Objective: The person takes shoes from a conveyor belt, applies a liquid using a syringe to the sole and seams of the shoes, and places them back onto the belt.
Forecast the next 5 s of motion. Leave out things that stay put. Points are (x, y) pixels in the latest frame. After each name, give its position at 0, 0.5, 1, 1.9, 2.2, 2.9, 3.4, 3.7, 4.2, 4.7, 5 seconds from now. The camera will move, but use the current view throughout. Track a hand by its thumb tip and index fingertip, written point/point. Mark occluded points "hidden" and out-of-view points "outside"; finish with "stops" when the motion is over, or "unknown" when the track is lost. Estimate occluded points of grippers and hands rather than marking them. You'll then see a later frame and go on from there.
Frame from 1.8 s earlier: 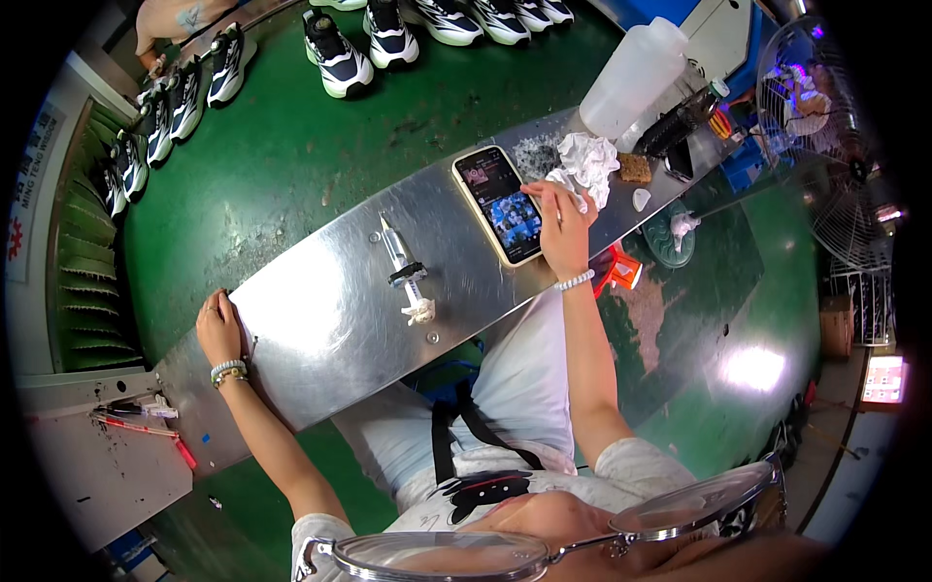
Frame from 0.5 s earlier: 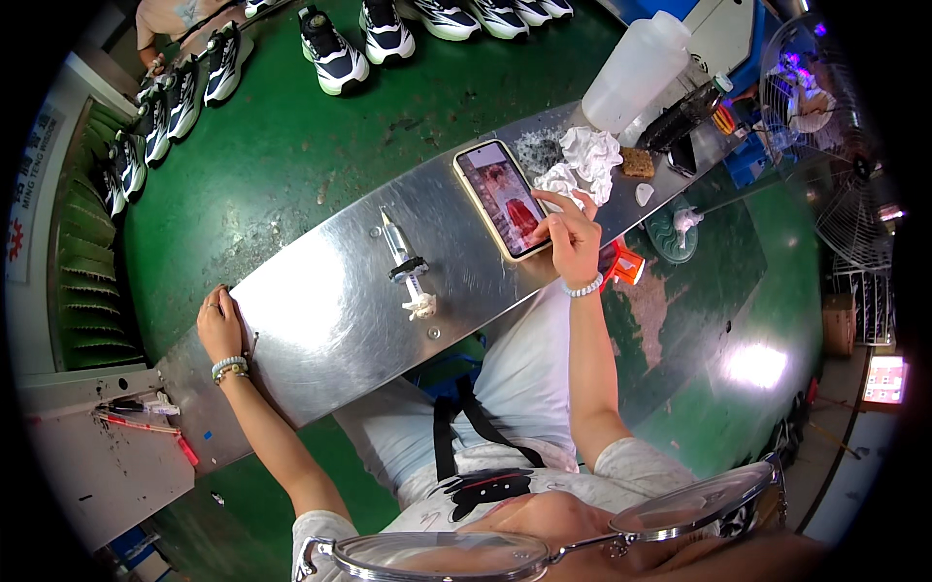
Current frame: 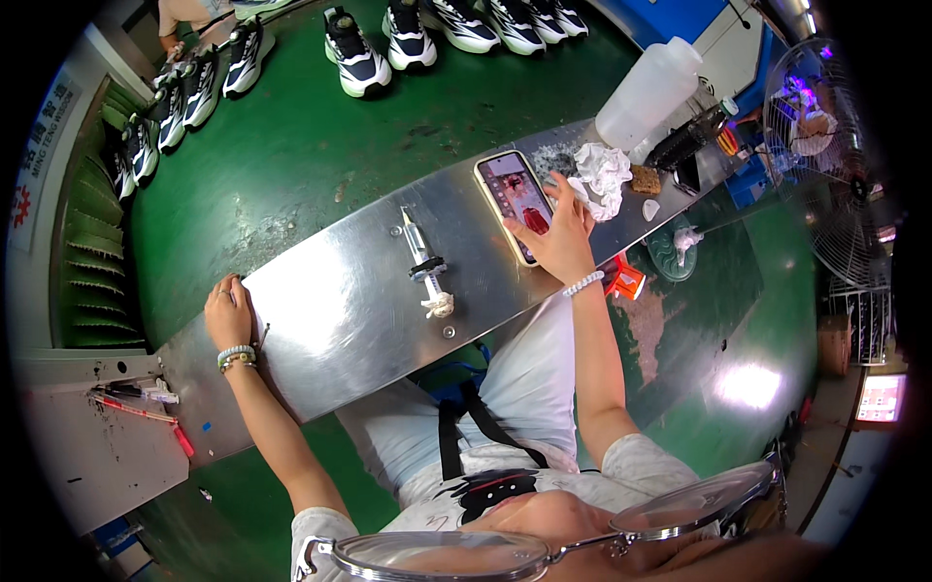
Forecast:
clear syringe with needle: (422, 259) (422, 259) (422, 259) (422, 259) (422, 259) (511, 230) (551, 257) (497, 361) (488, 355) (467, 371) (480, 372)
navy and white sneaker with green sole: (357, 55) (357, 55) (357, 55) (384, 123) (313, 186) (325, 378) (381, 374) (368, 377) (347, 345) (338, 334) (331, 341)
navy and white sneaker with green sole: (409, 36) (409, 36) (409, 36) (447, 93) stops
navy and white sneaker with green sole: (463, 25) (463, 25) (463, 25) (490, 75) (500, 86) stops
left hand: (234, 282)/(233, 279) (238, 282)/(238, 280) (315, 125)/(299, 118) (390, 131)/(368, 116) (290, 203)/(282, 196) (234, 348)/(255, 345) (322, 344)/(305, 283) (360, 348)/(326, 281) (329, 348)/(306, 279) (248, 286)/(233, 255) (218, 277)/(205, 260)
right hand: (511, 225)/(555, 179) (502, 220)/(544, 181) (484, 76)/(495, 67) (481, 85)/(505, 63) (478, 118)/(491, 80) (492, 237)/(500, 205) (617, 275)/(558, 277) (686, 378)/(569, 442) (645, 357)/(554, 419) (566, 358)/(518, 416) (566, 363)/(526, 415)

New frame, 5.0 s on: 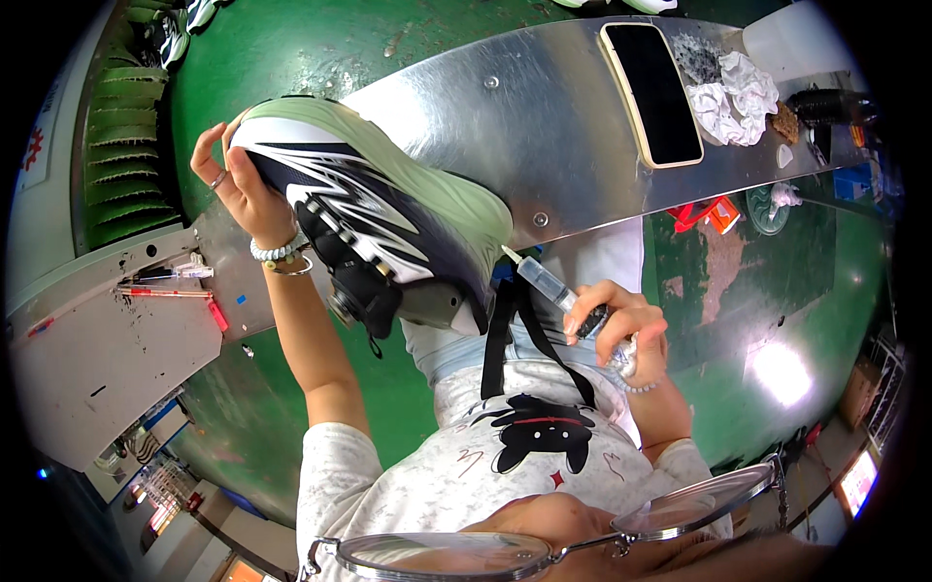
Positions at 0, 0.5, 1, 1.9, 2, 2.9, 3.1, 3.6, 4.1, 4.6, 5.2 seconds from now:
clear syringe with needle: (561, 295) (523, 245) (517, 287) (647, 336) (649, 331) (623, 299) (704, 268) (741, 208) (728, 121) (722, 127) (724, 182)
navy and white sneaker with green sole: (376, 218) (382, 224) (423, 258) (461, 219) (469, 212) (450, 144) (312, 113) hidden hidden hidden hidden
navy and white sneaker with green sole: outside outside outside outside outside outside outside outside outside (413, 253) (435, 271)
left hand: (229, 150)/(215, 131) (279, 272)/(277, 270) (426, 367)/(431, 318) (566, 274)/(586, 192) (571, 257)/(589, 172) (566, 155)/(589, 147) (387, 101)/(410, 92) (238, 40)/(253, 32) outside (376, 344)/(397, 318) (357, 189)/(349, 96)
right hand: (670, 323)/(599, 361) (609, 266)/(549, 304) (621, 293)/(551, 347) (744, 415)/(646, 426) (739, 422)/(636, 422) (684, 411)/(599, 379) (745, 381)/(667, 342) (782, 244)/(724, 230) (745, 140)/(719, 145) (749, 141)/(707, 151) (793, 297)/(715, 278)

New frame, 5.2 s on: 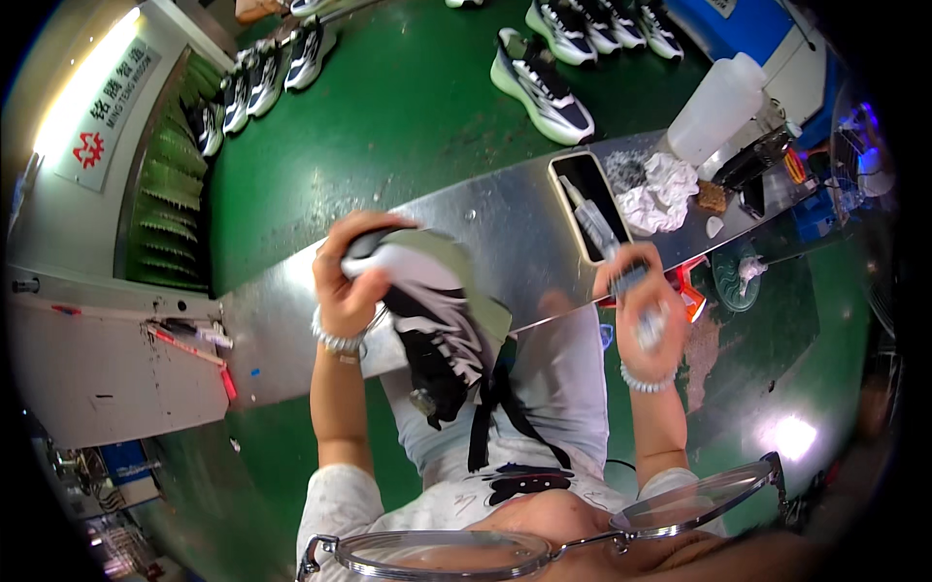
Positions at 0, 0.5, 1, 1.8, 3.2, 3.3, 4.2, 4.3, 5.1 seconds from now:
clear syringe with needle: (612, 250) (578, 323) (533, 328) (537, 352) (560, 387) (574, 394) (601, 366) (595, 365) (673, 329)
navy and white sneaker with green sole: (430, 317) (466, 312) (423, 285) (397, 301) (447, 329) (450, 324) (482, 270) (480, 260) (255, 204)
left hand: (388, 270)/(385, 218) (477, 302)/(474, 223) (382, 229)/(386, 180) (300, 216)/(321, 207) (482, 416)/(499, 373) (497, 404)/(517, 365) (552, 283)/(570, 261) (552, 276)/(567, 262) (260, 197)/(270, 194)
right hand: (679, 305)/(624, 318) (714, 362)/(624, 411) (629, 337)/(567, 392) (599, 353)/(563, 401) (634, 385)/(585, 446) (648, 401)/(596, 457) (665, 433)/(592, 431) (648, 436)/(584, 426) (687, 395)/(651, 376)

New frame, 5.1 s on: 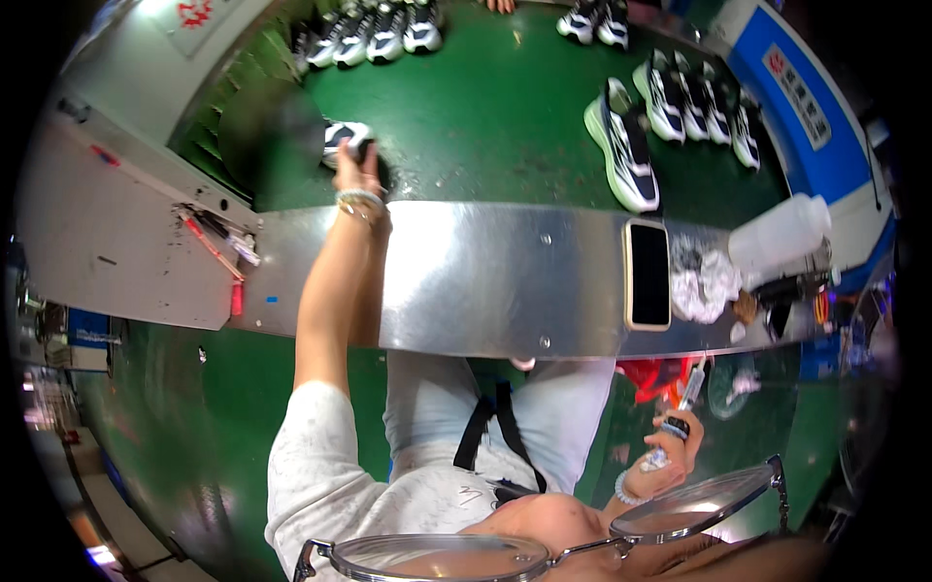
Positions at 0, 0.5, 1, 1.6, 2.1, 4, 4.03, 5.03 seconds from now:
clear syringe with needle: (684, 403) (692, 342) (692, 296) (692, 299) (694, 300) (678, 296) (674, 295) (572, 352)
navy and white sneaker with green sole: (623, 147) (623, 147) (623, 147) (623, 147) (623, 147) (444, 328) (453, 321) (511, 282)
left hand: (342, 138)/(351, 139) (464, 130)/(471, 130) (581, 168)/(587, 161) (574, 196)/(582, 189) (582, 214)/(583, 153) (368, 268)/(365, 226) (393, 271)/(389, 224) (475, 245)/(482, 188)
right hand: (680, 460)/(651, 437) (705, 346)/(682, 346) (710, 314)/(677, 320) (711, 314)/(679, 317) (711, 315)/(680, 318) (700, 301)/(667, 314) (702, 312)/(663, 325) (651, 384)/(583, 417)

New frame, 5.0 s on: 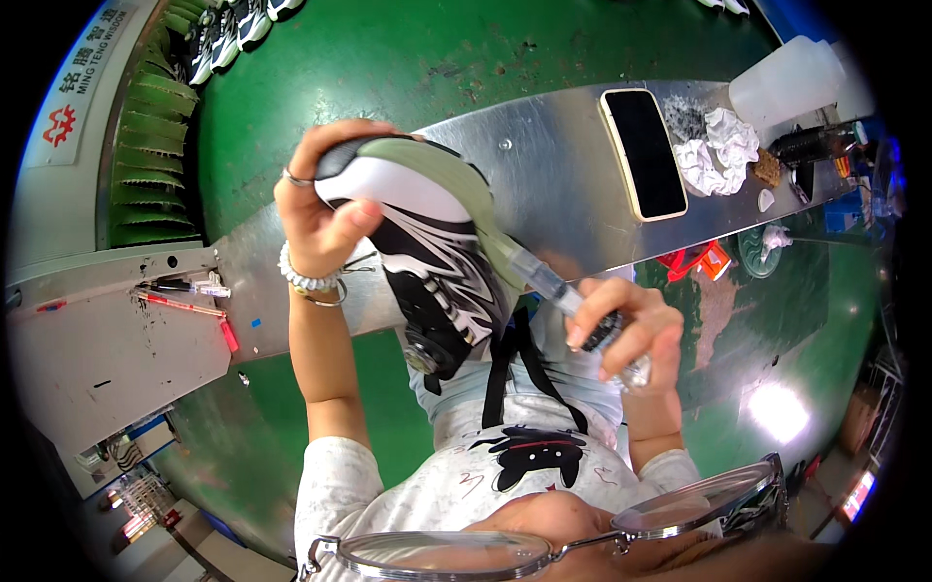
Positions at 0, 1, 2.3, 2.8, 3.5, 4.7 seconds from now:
clear syringe with needle: (568, 300) (551, 266) (599, 364) (646, 355) (605, 339) (689, 228)
navy and white sneaker with green sole: (430, 255) (409, 228) (460, 270) (489, 245) (491, 194) (389, 286)
left hand: (379, 209)/(373, 125) (300, 224)/(314, 239) (514, 362)/(538, 308) (577, 282)/(588, 225) (567, 213)/(579, 210) (259, 247)/(286, 227)
right hand: (683, 332)/(600, 380) (624, 272)/(564, 317) (681, 388)/(615, 433) (721, 413)/(636, 438) (645, 427)/(596, 413) (723, 250)/(677, 247)

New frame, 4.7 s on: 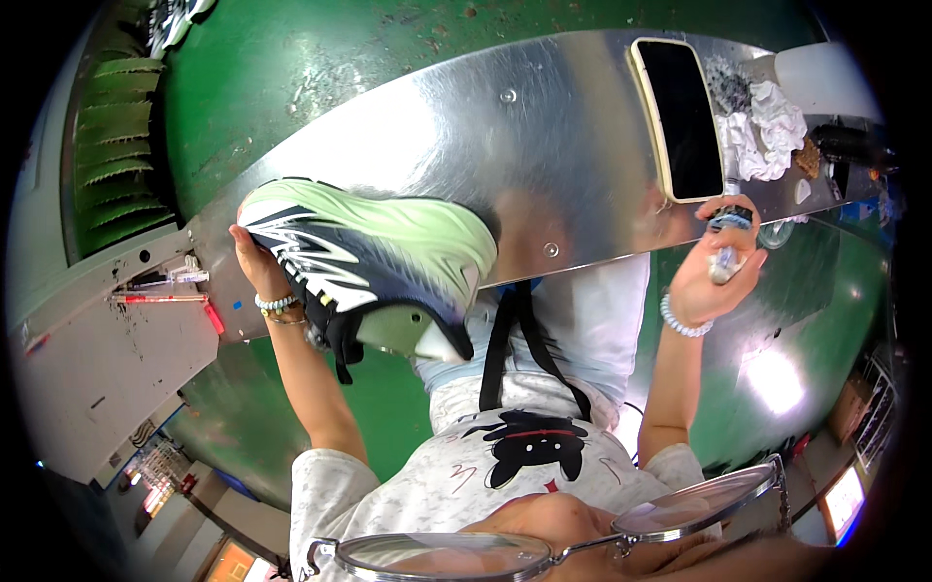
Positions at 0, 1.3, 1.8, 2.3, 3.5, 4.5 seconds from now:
clear syringe with needle: (730, 221) (556, 326) (549, 336) (718, 263) (744, 189) (747, 112)
navy and white sneaker with green sole: (371, 262) (381, 273) (376, 247) (381, 233) hidden hidden
left hand: (226, 229)/(256, 200) (231, 234)/(268, 205) (237, 215)/(273, 198) (274, 273)/(301, 274) outside outside
right hand: (764, 257)/(713, 242) (638, 371)/(579, 387) (614, 386)/(564, 392) (753, 343)/(684, 326) (736, 202)/(730, 200) unknown

